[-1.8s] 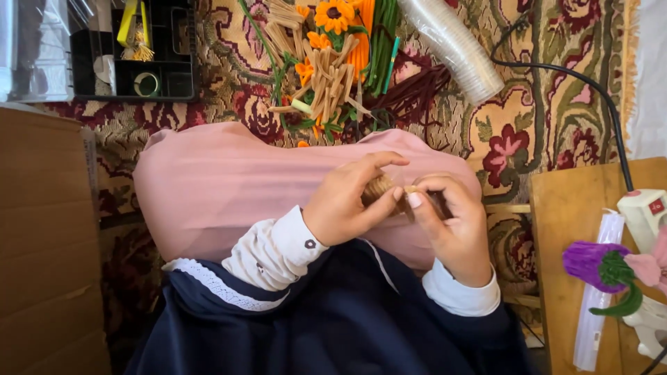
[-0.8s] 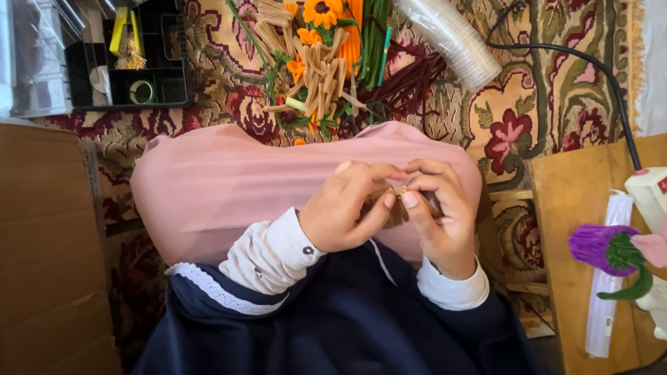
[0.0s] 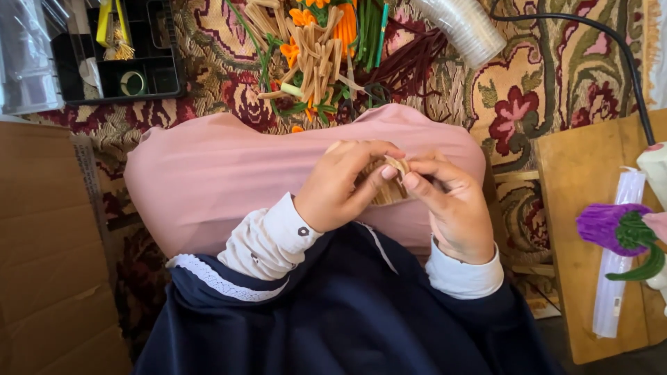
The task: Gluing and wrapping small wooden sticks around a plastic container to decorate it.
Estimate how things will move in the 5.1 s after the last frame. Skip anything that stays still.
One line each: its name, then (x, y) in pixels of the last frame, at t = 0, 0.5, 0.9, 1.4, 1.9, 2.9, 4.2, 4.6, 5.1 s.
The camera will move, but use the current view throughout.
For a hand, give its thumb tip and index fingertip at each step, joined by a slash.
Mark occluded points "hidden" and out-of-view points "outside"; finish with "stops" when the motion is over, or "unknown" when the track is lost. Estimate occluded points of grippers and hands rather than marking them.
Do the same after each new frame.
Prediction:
small plastic cup covered in tan sticks: (387, 185) (386, 190) (388, 192) (388, 197) (387, 194) (393, 177) (390, 168) (393, 159) (390, 158)
folded tan pipe cleaner stick: (399, 170) (406, 184) (406, 180) (414, 204) (424, 201) (447, 190) (427, 186) (440, 172) (425, 174)
left hand: (391, 170)/(399, 149) (387, 170)/(393, 162) (390, 173)/(395, 166) (392, 179)/(400, 178) (394, 188)/(399, 163) (396, 185)/(400, 181) (394, 178)/(397, 166) (403, 181)/(402, 163) (403, 169)/(397, 160)
right hand: (406, 178)/(405, 166) (407, 184)/(413, 176) (408, 185)/(416, 172) (401, 185)/(408, 164) (404, 190)/(405, 167) (412, 186)/(412, 181) (401, 182)/(404, 170) (416, 167)/(422, 161) (399, 174)/(409, 162)

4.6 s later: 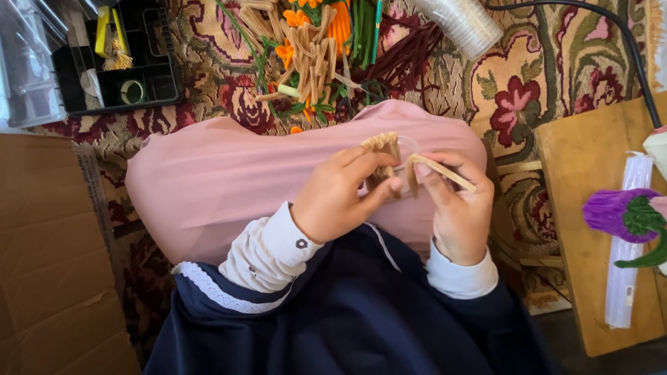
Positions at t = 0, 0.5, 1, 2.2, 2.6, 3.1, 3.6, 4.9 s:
small plastic cup covered in tan sticks: (388, 159) (385, 158) (388, 169) (384, 158) (386, 156) (391, 174) (398, 159) (414, 147)
folded tan pipe cleaner stick: (438, 170) (422, 173) (422, 181) (421, 172) (424, 174) (426, 182) (430, 179) (439, 156)
left hand: (399, 181)/(397, 162) (399, 169)/(392, 159) (395, 174)/(391, 167) (394, 166)/(388, 158) (399, 172)/(390, 163) (403, 184)/(395, 166) (410, 168)/(394, 128) (419, 164)/(408, 121)
right hand: (412, 166)/(419, 159) (396, 174)/(406, 161) (404, 187)/(408, 178) (403, 178)/(406, 175) (399, 177)/(410, 168) (400, 194)/(407, 168) (400, 179)/(410, 163) (428, 165)/(428, 160)

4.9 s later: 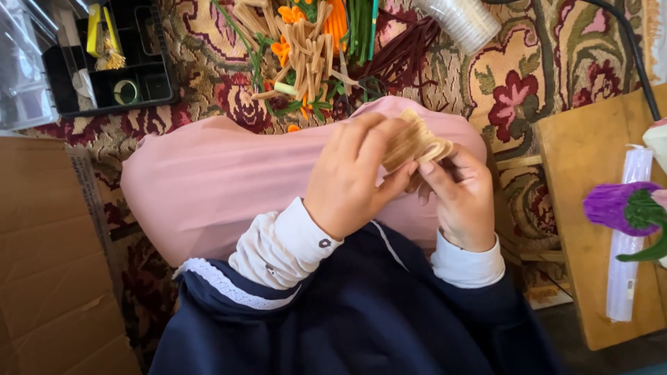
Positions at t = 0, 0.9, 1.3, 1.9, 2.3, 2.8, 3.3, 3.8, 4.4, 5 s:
small plastic cup covered in tan sticks: (411, 144) (412, 154) (413, 157) (408, 151) (409, 152) (408, 152) (409, 156) (410, 157) (408, 156) (405, 158)
folded tan pipe cleaner stick: (436, 152) (436, 180) (441, 182) (433, 183) (433, 188) (422, 183) (425, 187) (420, 193) (418, 198) (429, 199)
left hand: (417, 161)/(405, 118) (403, 193)/(405, 129) (400, 193)/(406, 135) (403, 182)/(401, 134) (404, 182)/(405, 139) (398, 181)/(404, 141) (406, 187)/(405, 148) (406, 183)/(407, 151) (400, 186)/(400, 149) (397, 188)/(397, 152)
right hand: (425, 162)/(425, 156) (434, 167)/(445, 149) (442, 169)/(452, 151) (435, 182)/(442, 159) (435, 177)/(439, 168) (439, 181)/(444, 169) (451, 169)/(453, 157) (444, 171)/(442, 167) (445, 172)/(447, 169) (442, 161)/(442, 154)

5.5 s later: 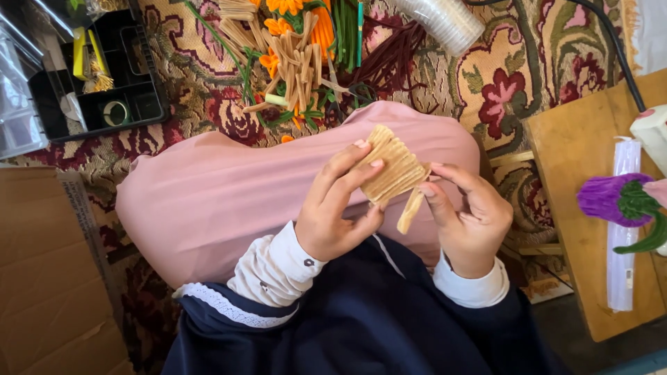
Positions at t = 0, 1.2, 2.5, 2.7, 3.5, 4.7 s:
small plastic cup covered in tan sticks: (392, 167) (406, 163) (401, 174) (396, 176) (391, 176) (387, 177)
folded tan pipe cleaner stick: (412, 206) (416, 203) (413, 208) (405, 209) (416, 223) (411, 217)
left hand: (386, 195)/(381, 160) (394, 196)/(392, 148) (389, 204)/(391, 174) (384, 212)/(393, 172) (388, 212)/(393, 184) (387, 214)/(390, 186)
right hand: (418, 185)/(434, 167) (433, 182)/(446, 158) (440, 179)/(447, 175) (432, 182)/(444, 177) (434, 182)/(426, 189) (426, 197)/(441, 177)

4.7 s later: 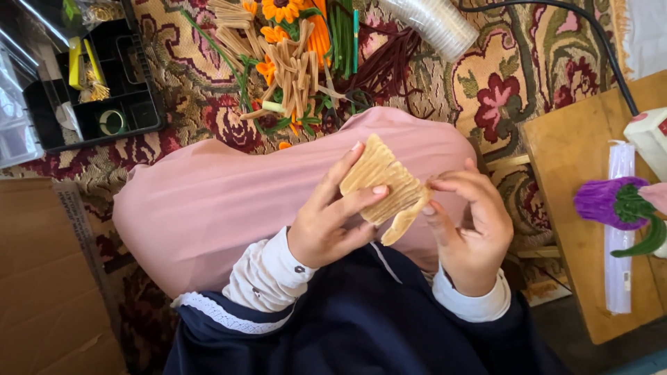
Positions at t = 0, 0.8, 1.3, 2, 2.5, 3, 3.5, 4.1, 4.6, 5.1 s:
small plastic cup covered in tan sticks: (381, 180) (378, 179) (382, 180) (387, 169) (385, 170) (385, 172) (384, 172) (380, 167) stops
folded tan pipe cleaner stick: (405, 220) (412, 222) (415, 204) (416, 170) (416, 171) (405, 160) (392, 161) (387, 152) (393, 152) (390, 147)
left hand: (382, 216)/(384, 189) (380, 213)/(384, 188) (382, 212)/(387, 181) (373, 196)/(375, 152) (370, 200)/(375, 157) (366, 201)/(366, 148) (367, 202)/(364, 154) (376, 209)/(362, 148) (376, 208)/(364, 146) (366, 207)/(360, 146)
right hand: (420, 200)/(434, 180) (417, 194)/(419, 171) (422, 184)/(416, 178) (409, 184)/(416, 174) (413, 186)/(419, 175) (419, 186)/(416, 180) (413, 180)/(414, 178) (415, 176)/(413, 170) (418, 173)/(416, 165) (424, 172)/(418, 167)

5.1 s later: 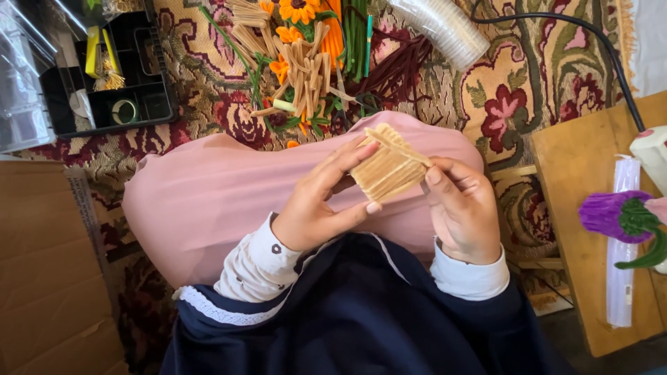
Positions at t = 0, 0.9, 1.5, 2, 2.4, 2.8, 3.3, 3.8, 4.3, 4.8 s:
small plastic cup covered in tan sticks: (389, 164) (384, 162) (381, 162) (382, 164) (378, 161) (376, 163) (378, 160) (379, 161) (375, 160) (383, 155)
folded tan pipe cleaner stick: (400, 148) (396, 155) (418, 157) (429, 134) (453, 141) (459, 165) (429, 203) (401, 205) (382, 194) (391, 187)
left hand: (376, 205)/(373, 144) (380, 203)/(370, 145) (381, 203)/(372, 146) (380, 207)/(373, 147) (380, 206)/(369, 145) (374, 208)/(361, 146) (378, 206)/(361, 140) (380, 202)/(365, 140) (379, 204)/(364, 139) (373, 199)/(366, 132)
right hand: (433, 175)/(426, 169) (416, 180)/(434, 159) (412, 174)/(414, 162) (420, 174)/(417, 161) (420, 162)/(423, 152) (407, 178)/(430, 162) (409, 176)/(421, 177) (410, 181)/(428, 171) (404, 175)/(431, 165) (413, 162)/(412, 162)

